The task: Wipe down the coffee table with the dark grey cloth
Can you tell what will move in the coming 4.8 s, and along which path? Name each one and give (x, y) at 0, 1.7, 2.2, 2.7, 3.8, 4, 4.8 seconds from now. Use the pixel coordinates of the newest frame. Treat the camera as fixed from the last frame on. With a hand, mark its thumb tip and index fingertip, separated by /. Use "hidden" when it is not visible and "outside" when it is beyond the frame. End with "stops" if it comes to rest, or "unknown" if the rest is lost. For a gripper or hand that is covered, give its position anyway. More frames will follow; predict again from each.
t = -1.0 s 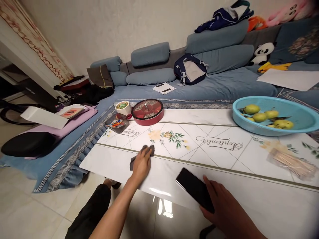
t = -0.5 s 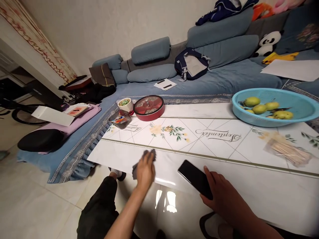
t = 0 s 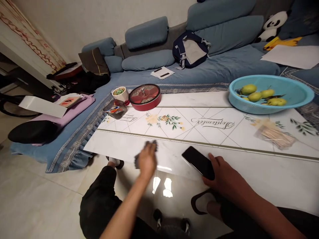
dark grey cloth: (146, 153) (101, 143) (122, 137) (105, 127) (127, 139) (132, 134) (136, 149)
black smartphone: (198, 163) hidden hidden (150, 158) (111, 130) stops
left hand: (150, 154)/(153, 145) (105, 142)/(109, 136) (123, 139)/(128, 133) (110, 125)/(113, 121) (131, 138)/(134, 132) (137, 135)/(139, 129) (142, 151)/(147, 146)

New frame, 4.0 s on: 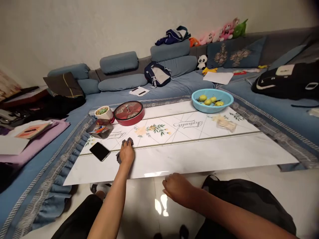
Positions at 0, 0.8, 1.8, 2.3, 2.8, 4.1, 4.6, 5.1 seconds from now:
dark grey cloth: (125, 150) (134, 163) (154, 169) (191, 152) (234, 149) (215, 159) (195, 160) outside
left hand: (131, 149)/(132, 143) (140, 164)/(144, 157) (162, 165)/(162, 153) (169, 149)/(168, 141) (163, 160)/(161, 150) unknown
right hand: (166, 193)/(170, 192) (194, 213)/(194, 206) outside/(214, 238) (184, 151)/(194, 141) (226, 153)/(224, 145) (213, 164)/(208, 157) (192, 171)/(188, 165) outside

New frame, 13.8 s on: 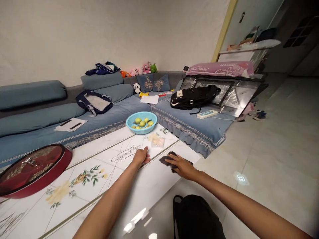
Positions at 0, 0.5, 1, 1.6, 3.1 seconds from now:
dark grey cloth: (172, 161) (175, 150) (153, 145) (153, 138) (169, 151)
clear bag of toothpicks: (158, 141) (153, 137) (146, 164) (156, 176) (156, 176)
left hand: (148, 146)/(149, 154) (153, 140)/(153, 144) (140, 170)/(144, 169) (156, 189)/(160, 183) (153, 189)/(155, 177)
right hand: (173, 166)/(164, 159) (177, 156)/(169, 149) (153, 150)/(148, 143) (150, 143)/(146, 137) (171, 157)/(163, 150)

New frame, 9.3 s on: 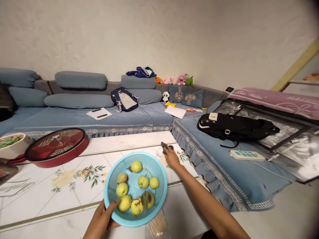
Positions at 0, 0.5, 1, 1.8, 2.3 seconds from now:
dark grey cloth: (166, 147) (172, 164) (179, 188) (164, 160) (183, 171)
blue plastic basket of green fruit: (136, 189) (139, 168) (159, 137) (162, 138) (162, 138)
left hand: (120, 197)/(119, 197) (122, 184)/(118, 184) (152, 143)/(151, 144) (154, 222)/(153, 206) outside/(157, 221)
right hand: (167, 156)/(163, 148) (174, 174)/(170, 164) (182, 203)/(175, 187) (160, 166)/(158, 157) (180, 180)/(177, 168)

